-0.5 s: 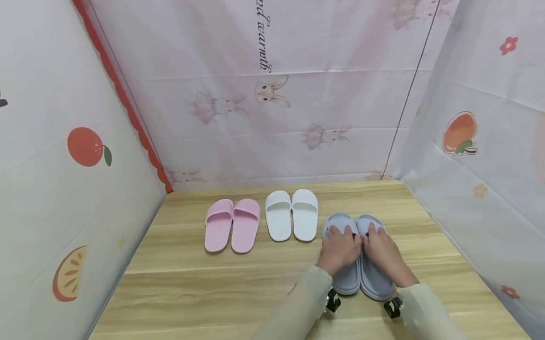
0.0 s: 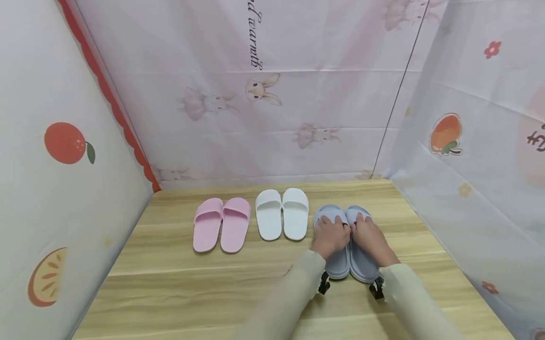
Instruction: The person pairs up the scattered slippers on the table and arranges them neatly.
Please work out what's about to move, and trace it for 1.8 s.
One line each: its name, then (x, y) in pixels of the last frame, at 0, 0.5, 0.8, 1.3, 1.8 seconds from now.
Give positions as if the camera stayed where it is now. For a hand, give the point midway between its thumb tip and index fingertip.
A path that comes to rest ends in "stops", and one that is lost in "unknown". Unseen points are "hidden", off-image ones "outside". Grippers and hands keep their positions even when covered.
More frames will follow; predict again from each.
gray-blue slipper: (333, 242) (332, 233) (333, 229) (332, 224) (332, 221)
gray-blue slipper: (362, 244) (360, 234) (359, 230) (358, 225) (357, 221)
left hand: (338, 220) (338, 214) (337, 210) (335, 205) (334, 202)
right hand: (353, 219) (351, 211) (351, 206) (349, 202) (349, 199)

